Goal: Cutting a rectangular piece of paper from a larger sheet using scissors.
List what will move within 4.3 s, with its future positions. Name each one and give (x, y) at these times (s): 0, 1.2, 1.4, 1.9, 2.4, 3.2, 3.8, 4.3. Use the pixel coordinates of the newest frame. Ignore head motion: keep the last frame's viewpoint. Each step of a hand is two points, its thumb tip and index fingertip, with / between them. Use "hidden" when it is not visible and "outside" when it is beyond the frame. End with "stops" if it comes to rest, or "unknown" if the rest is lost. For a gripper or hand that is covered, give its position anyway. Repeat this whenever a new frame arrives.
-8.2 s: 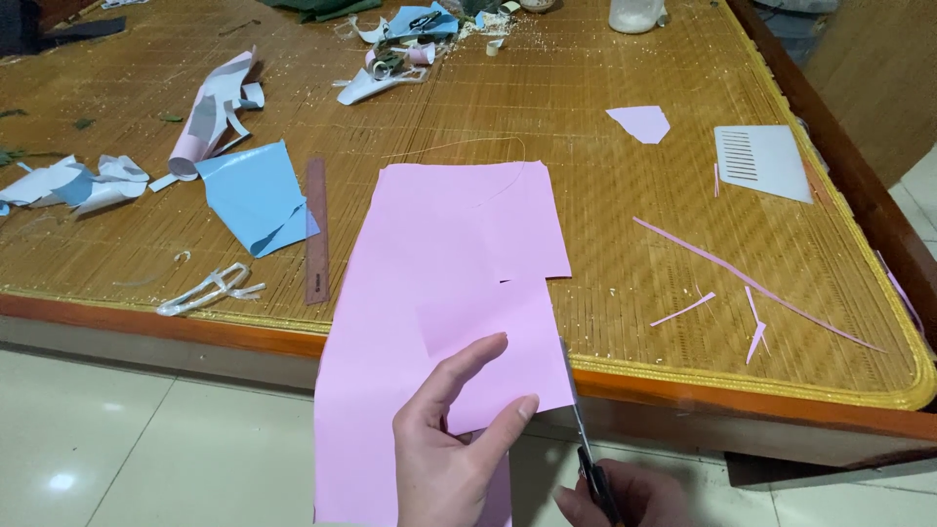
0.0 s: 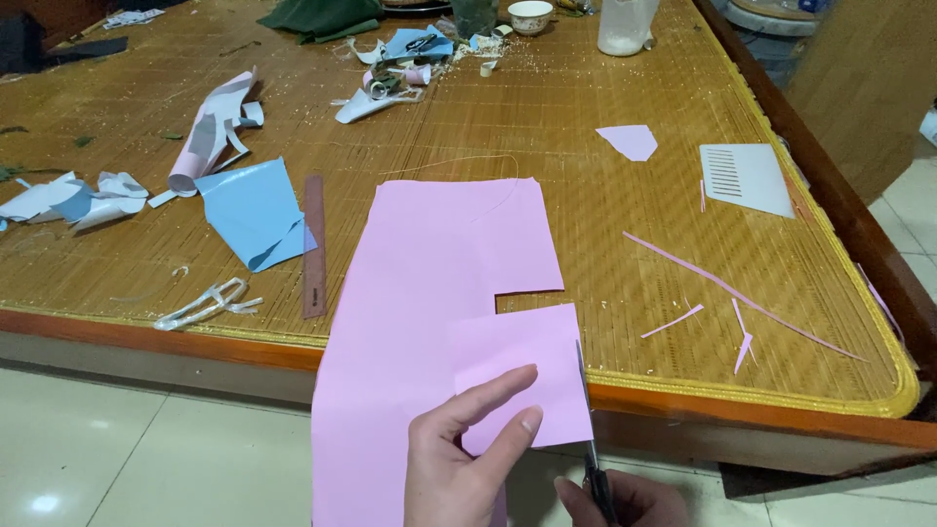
small pink paper rectangle: (521, 379) (552, 400) (551, 399) (550, 398) (550, 400) (556, 406) (550, 415) (548, 416)
left hand: (537, 411)/(532, 371) (567, 434)/(570, 395) (564, 433)/(569, 395) (563, 431)/(567, 393) (564, 434)/(568, 396) (568, 439)/(570, 399) (560, 420)/(535, 372) (557, 424)/(539, 377)

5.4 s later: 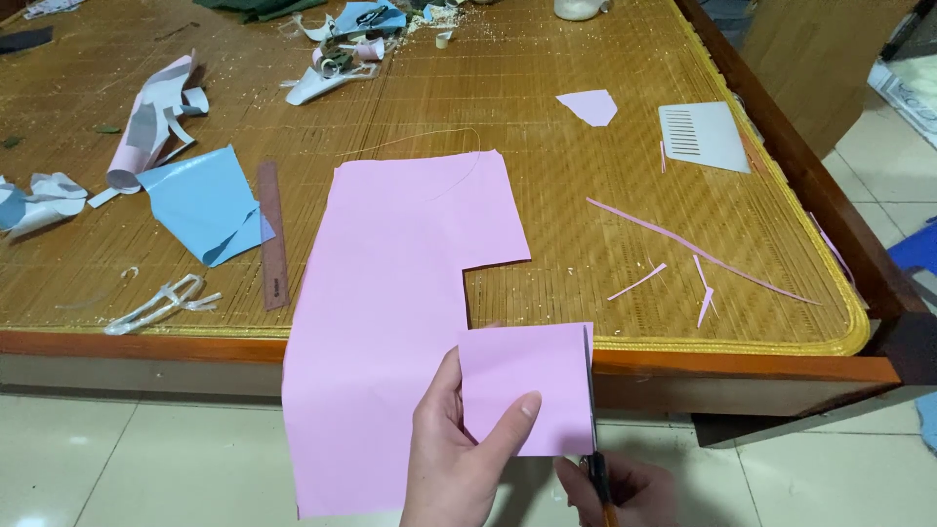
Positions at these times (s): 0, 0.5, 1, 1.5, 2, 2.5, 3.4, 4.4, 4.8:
small pink paper rectangle: (526, 391) (526, 391) (533, 397) (534, 396) (531, 383) (627, 296) (614, 237) (537, 359) (546, 400)
scissors with orange and black handles: (594, 442) (593, 439) (597, 438) (596, 433) (587, 416) (665, 352) (727, 256) (654, 308) (635, 313)
left hand: (535, 394)/(517, 342) (535, 397)/(497, 327) (541, 399)/(505, 327) (543, 400)/(510, 332) (540, 389)/(510, 324) (635, 305)/(616, 261) (615, 241)/(604, 221) (491, 344)/(475, 307) (510, 359)/(509, 339)
right hand: (556, 459)/(570, 498) (555, 459)/(574, 500) (560, 458)/(578, 500) (560, 455)/(574, 493) (558, 445)/(584, 488) (631, 360)/(645, 398) (707, 265)/(664, 296) (600, 369)/(608, 371) (587, 369)/(591, 365)

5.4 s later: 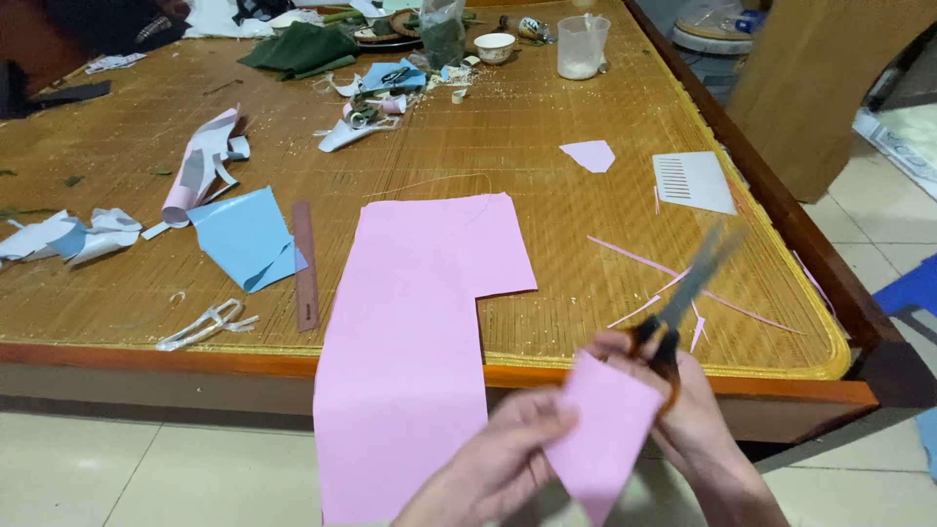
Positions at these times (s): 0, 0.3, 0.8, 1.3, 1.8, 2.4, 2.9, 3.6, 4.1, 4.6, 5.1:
small pink paper rectangle: (602, 430) (547, 363) (549, 360) (546, 359) (496, 316) (561, 363) (547, 342) (551, 378) (534, 381) (512, 356) (546, 341)
scissors with orange and black handles: (669, 321) (617, 328) (625, 318) (631, 317) (582, 363) (642, 337) (674, 328) (646, 334) (635, 333) (632, 329) (672, 346)
left hand: (570, 417)/(584, 401) (533, 356)/(532, 331) (532, 351)/(537, 353) (532, 358)/(529, 340) (499, 335)/(492, 313) (551, 385)/(546, 360) (527, 369)/(532, 363) (530, 368)/(538, 343) (531, 362)/(520, 390) (502, 339)/(515, 340) (507, 347)/(525, 346)
right hand: (617, 368)/(600, 352) (583, 373)/(587, 381) (581, 364)/(600, 371) (585, 360)/(595, 359) (563, 387)/(550, 406) (586, 373)/(589, 384) (623, 354)/(613, 346) (595, 382)/(616, 394) (596, 377)/(593, 382) (594, 366)/(584, 378) (600, 378)/(606, 378)

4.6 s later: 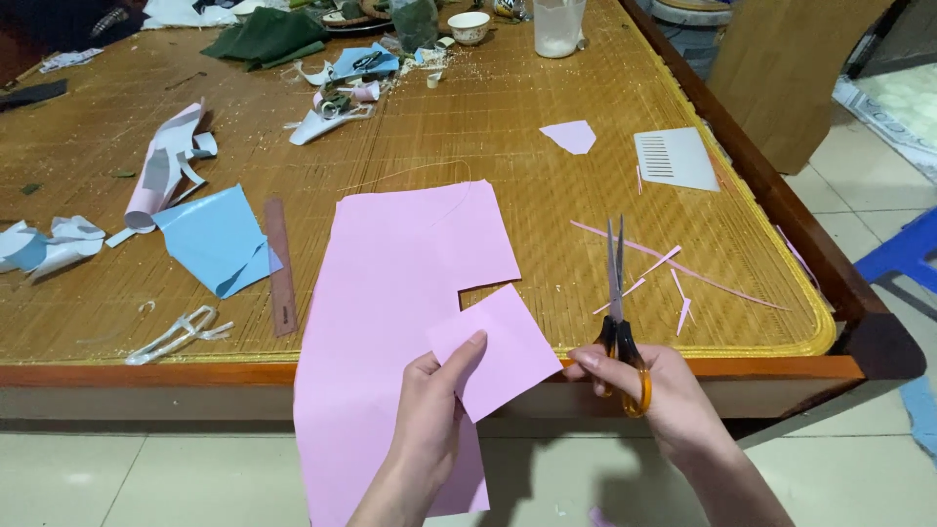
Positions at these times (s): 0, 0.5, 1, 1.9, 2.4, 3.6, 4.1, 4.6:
small pink paper rectangle: (493, 353) (529, 334) (503, 360) (544, 345) (559, 337) (520, 361) (514, 370) (512, 369)
scissors with orange and black handles: (616, 316) (656, 332) (643, 334) (625, 316) (651, 308) (615, 319) stops
left hand: (483, 336)/(496, 335) (489, 343)/(508, 340) (496, 350)/(506, 344) (422, 309)/(494, 318) (380, 309)/(396, 304) (501, 345)/(496, 336) (493, 342)/(494, 329) (491, 341)/(494, 329)
right hand: (579, 357)/(570, 369) (585, 368)/(592, 368) (594, 367)/(593, 341) (581, 360)/(595, 360) (599, 357)/(608, 353) (573, 363)/(580, 368) (575, 363)/(574, 371) (577, 362)/(569, 367)

